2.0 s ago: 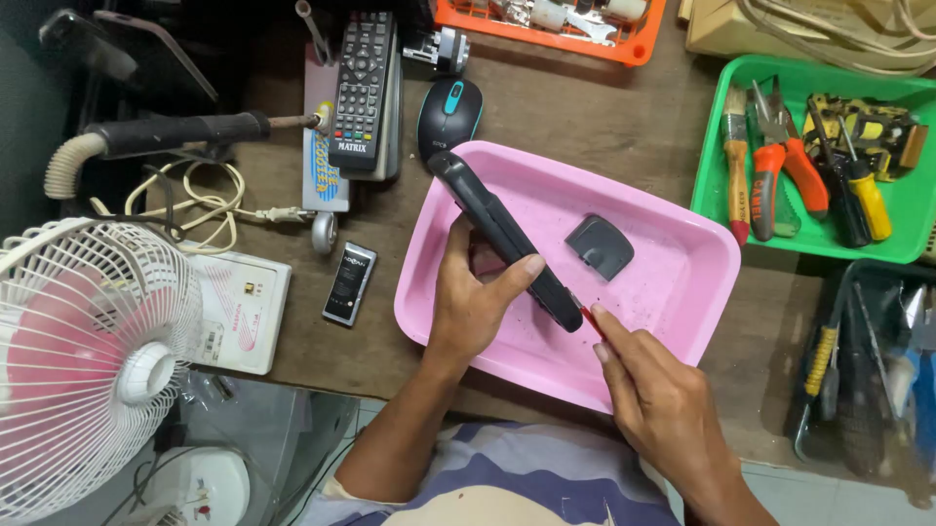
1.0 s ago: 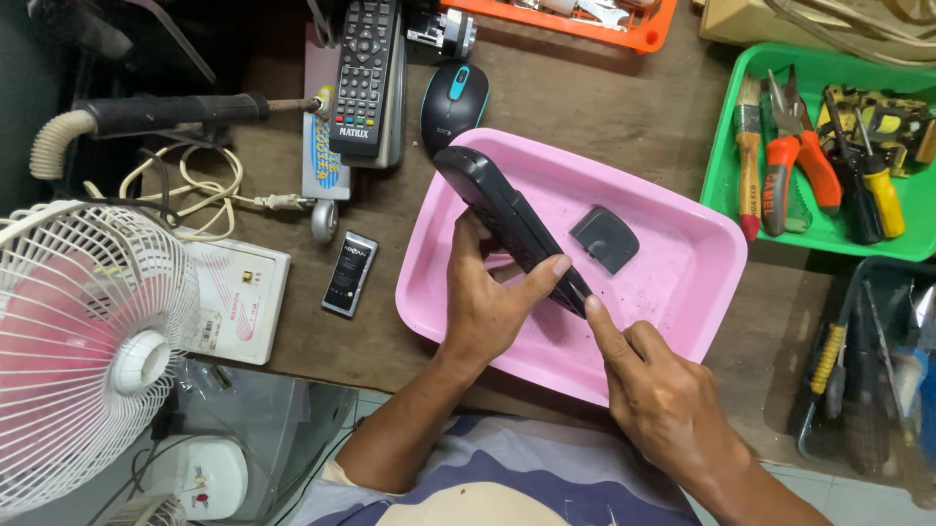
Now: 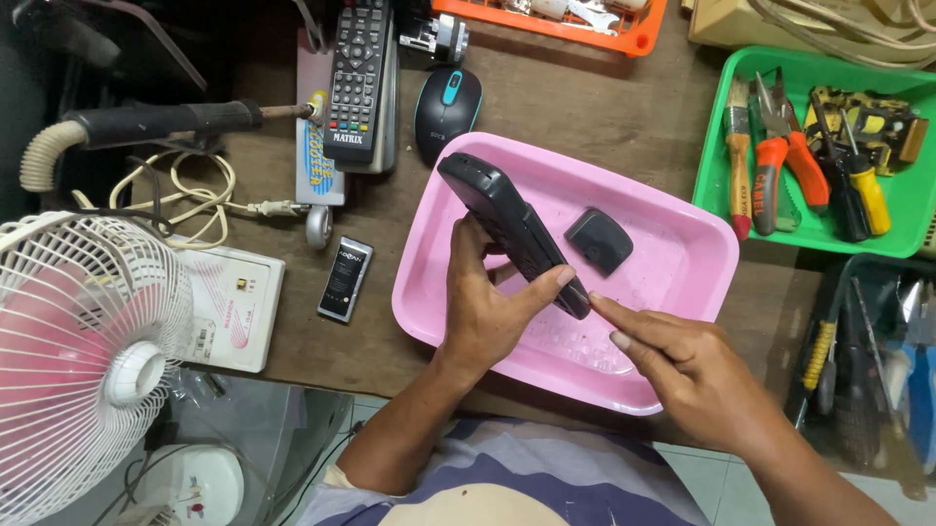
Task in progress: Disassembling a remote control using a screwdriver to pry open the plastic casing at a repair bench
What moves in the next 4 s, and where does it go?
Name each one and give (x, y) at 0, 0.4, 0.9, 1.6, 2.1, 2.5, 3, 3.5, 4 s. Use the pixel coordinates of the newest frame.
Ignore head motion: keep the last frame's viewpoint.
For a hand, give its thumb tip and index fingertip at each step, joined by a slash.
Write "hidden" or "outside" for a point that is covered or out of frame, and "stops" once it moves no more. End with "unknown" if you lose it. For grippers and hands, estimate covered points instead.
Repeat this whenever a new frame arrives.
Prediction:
right hand: (620, 341)/(593, 300) (619, 351)/(593, 300) (626, 358)/(599, 313) (617, 351)/(595, 303) (621, 350)/(594, 304) (630, 349)/(601, 304) (632, 363)/(606, 312) (635, 354)/(601, 305) (626, 358)/(602, 309)

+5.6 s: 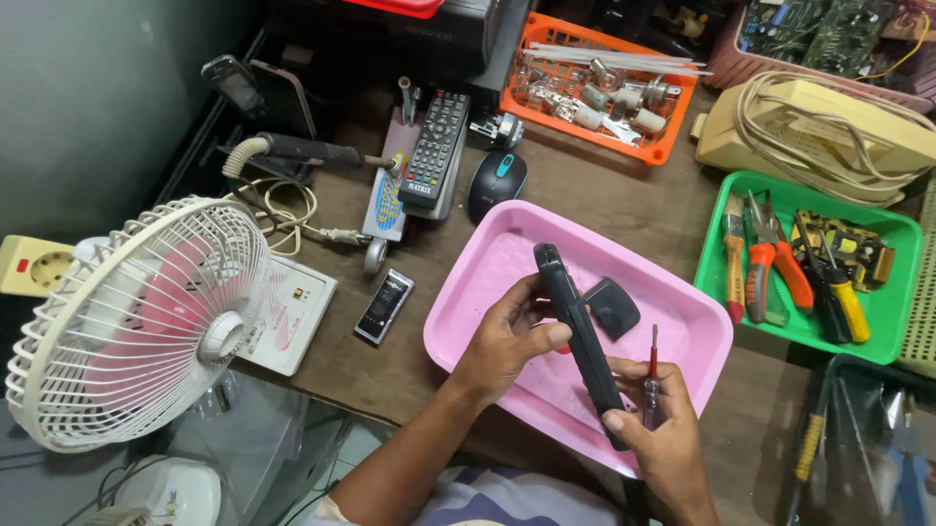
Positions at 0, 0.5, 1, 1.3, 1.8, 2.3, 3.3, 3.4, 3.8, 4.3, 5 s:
black remote control with open battery compartment: (582, 343) (564, 330) (558, 322) (543, 302) (601, 319) (618, 372) (564, 390) (562, 392) (582, 288) (568, 291) (566, 291)
small red-shafted screwdriver: (651, 380) (869, 473) (817, 401) (792, 366) (756, 333) (718, 321) (613, 390) (611, 391) (654, 340) (617, 311) (613, 314)
left hand: (566, 329)/(567, 285) (548, 314)/(542, 273) (541, 303)/(526, 265) (506, 291)/(492, 255) (540, 420)/(552, 363) (662, 420)/(686, 303) (600, 388)/(568, 314) (599, 386)/(569, 329) (620, 305)/(581, 231) (605, 298)/(563, 243) (603, 299)/(556, 240)
right hand: (607, 413)/(625, 374) (763, 457)/(762, 469) unknown

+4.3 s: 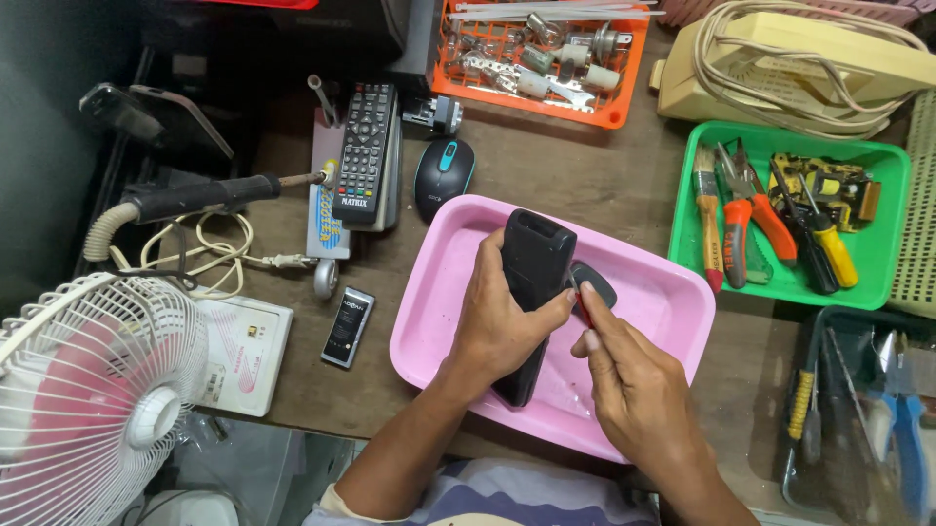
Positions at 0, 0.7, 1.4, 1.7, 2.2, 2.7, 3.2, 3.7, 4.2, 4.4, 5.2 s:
black remote control with open battery compartment: (532, 292) (531, 292) (533, 290) (528, 293) (547, 298) (551, 300) (551, 297) (549, 308) (552, 299) stops
small red-shafted screwdriver: (585, 311) (582, 312) (582, 305) (582, 302) (591, 298) (594, 303) (604, 304) (615, 304) (606, 300) (612, 297) (625, 308)
left hand: (571, 296)/(521, 239) (570, 297)/(514, 236) (574, 296)/(505, 234) (566, 300)/(502, 232) (584, 306)/(534, 236) (589, 303)/(536, 233) (576, 289)/(514, 222) (585, 290)/(546, 232) (591, 291)/(535, 228) (593, 295)/(534, 230) (591, 310)/(528, 229)
right hand: (589, 342)/(586, 287) (588, 341)/(580, 290) (584, 328)/(582, 278) (591, 321)/(575, 275) (594, 317)/(591, 263) (598, 333)/(600, 277) (594, 345)/(598, 287) (614, 336)/(615, 273) (607, 329)/(606, 267) (607, 321)/(611, 262) (639, 329)/(612, 273)

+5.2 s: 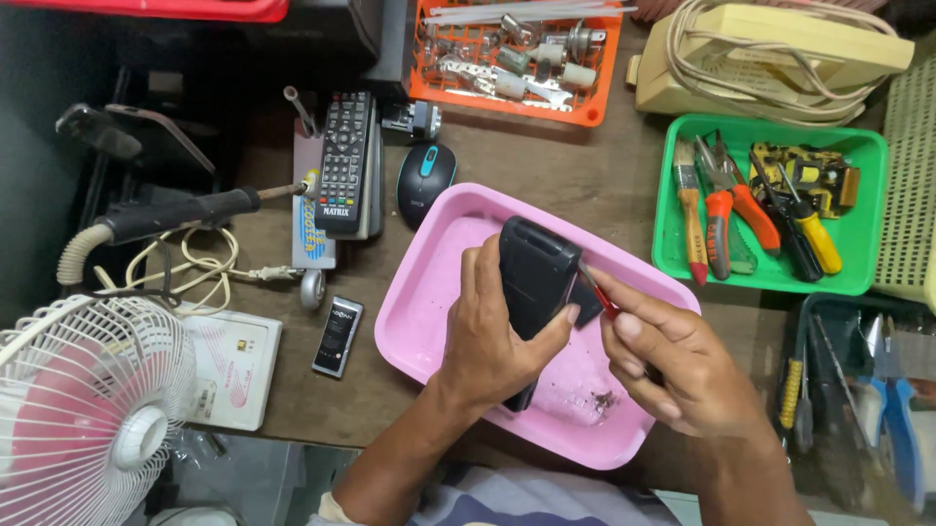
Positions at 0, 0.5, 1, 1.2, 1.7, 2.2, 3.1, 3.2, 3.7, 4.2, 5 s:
black remote control with open battery compartment: (534, 295) (532, 294) (522, 318) (522, 330) (535, 340) (546, 340) (560, 352) (563, 350) (579, 369) (564, 336) (547, 297)
small red-shafted screwdriver: (605, 302) (585, 302) (567, 353) (568, 364) (602, 400) (643, 360) (603, 356) (607, 355) (607, 338) (608, 322) (601, 312)
left hand: (572, 307)/(506, 229) (564, 326)/(514, 236) (559, 351)/(503, 267) (559, 352)/(504, 279) (570, 363)/(515, 294) (590, 396)/(536, 278) (586, 386)/(553, 284) (589, 387)/(553, 281) (558, 343)/(559, 290) (565, 335)/(548, 288) (560, 307)/(530, 254)
right hand: (620, 323)/(592, 268) (600, 370)/(592, 306) (585, 415)/(584, 362) (590, 429)/(579, 372) (612, 440)/(581, 374) (594, 404)/(615, 354) (566, 385)/(573, 313) (575, 384)/(578, 312) (626, 341)/(587, 306) (563, 358)/(589, 292) (573, 347)/(582, 294)

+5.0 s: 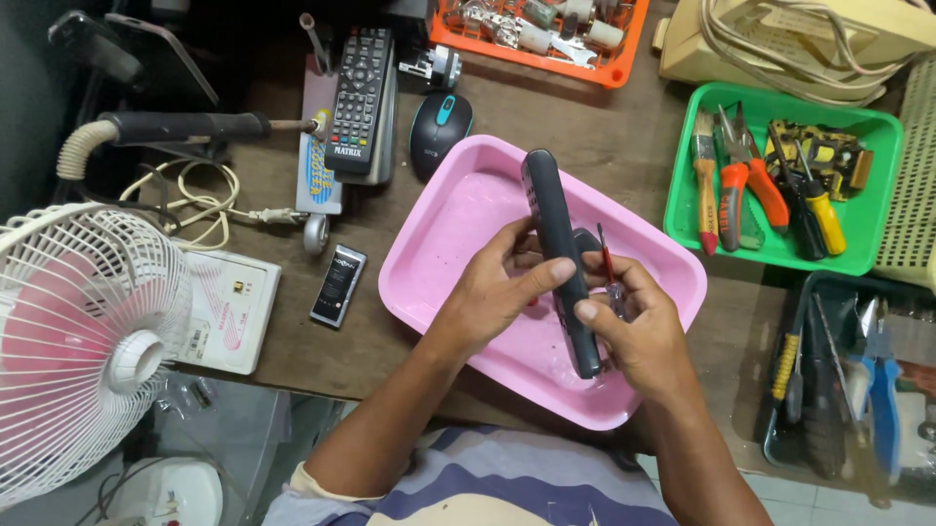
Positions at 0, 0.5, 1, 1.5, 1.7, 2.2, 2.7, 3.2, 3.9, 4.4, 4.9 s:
black remote control with open battery compartment: (560, 260) (525, 247) (519, 243) (520, 253) (532, 255) (542, 255) (519, 229) (500, 229) (509, 229) (518, 224) (503, 228)
small red-shafted screwdriver: (611, 281) (608, 305) (619, 345) (600, 377) (613, 374) (603, 374) (569, 364) (556, 358) (563, 362) (548, 361) (538, 364)
left hand: (578, 265)/(546, 217) (524, 247)/(536, 236) (485, 222)/(547, 223) (481, 212)/(538, 230) (497, 214)/(544, 230) (532, 225)/(562, 257) (512, 234)/(537, 225) (488, 245)/(509, 219) (490, 240)/(541, 240) (499, 242)/(542, 243) (478, 242)/(539, 236)
right hand: (582, 312)/(593, 262) (578, 333)/(581, 275) (620, 367)/(608, 323) (612, 410)/(596, 362) (629, 411)/(611, 361) (618, 411)/(603, 359) (603, 395)/(576, 356) (571, 396)/(558, 347) (580, 393)/(555, 352) (577, 400)/(554, 353) (560, 402)/(541, 355)

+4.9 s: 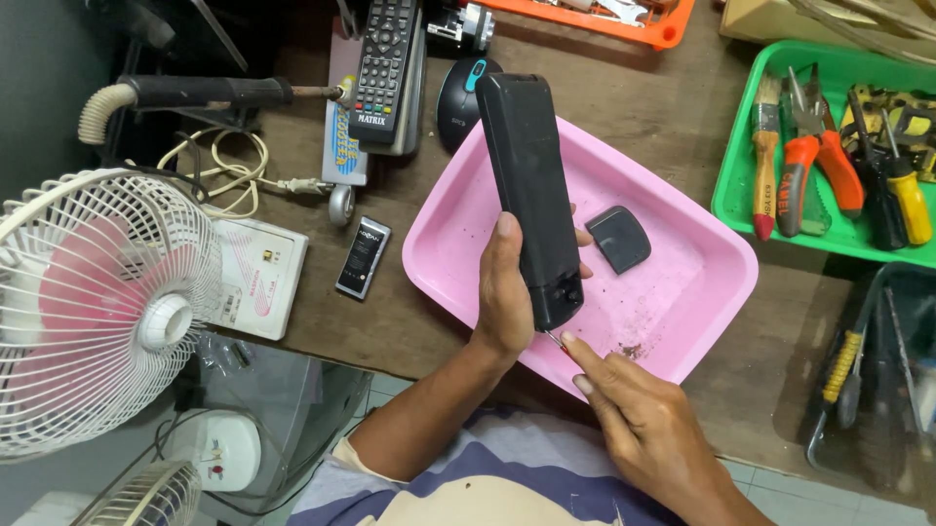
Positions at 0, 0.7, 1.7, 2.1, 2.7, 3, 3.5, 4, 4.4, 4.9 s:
black remote control with open battery compartment: (531, 202) (533, 193) (567, 204) (538, 203) (538, 207) (535, 209) (536, 211) (586, 246) (600, 271) (600, 279)
small red-shafted screwdriver: (563, 346) (563, 345) (641, 321) (620, 328) (608, 305) (610, 306) (616, 308) (666, 294) (646, 315) (643, 322)
left hand: (503, 217)/(570, 212) (504, 217)/(567, 208) (564, 224)/(565, 192) (567, 237)/(530, 183) (575, 247)/(529, 189) (574, 249)/(528, 193) (571, 254)/(533, 196) (603, 292)/(572, 213) (611, 319)/(596, 239) (608, 329)/(595, 240)
right hand: (584, 387)/(567, 337) (583, 386)/(568, 337) (595, 327)/(640, 290) (630, 349)/(627, 311) (622, 339)/(615, 301) (620, 334)/(609, 296) (629, 325)/(609, 296) (618, 329)/(631, 278) (613, 350)/(622, 279) (613, 356)/(619, 287)

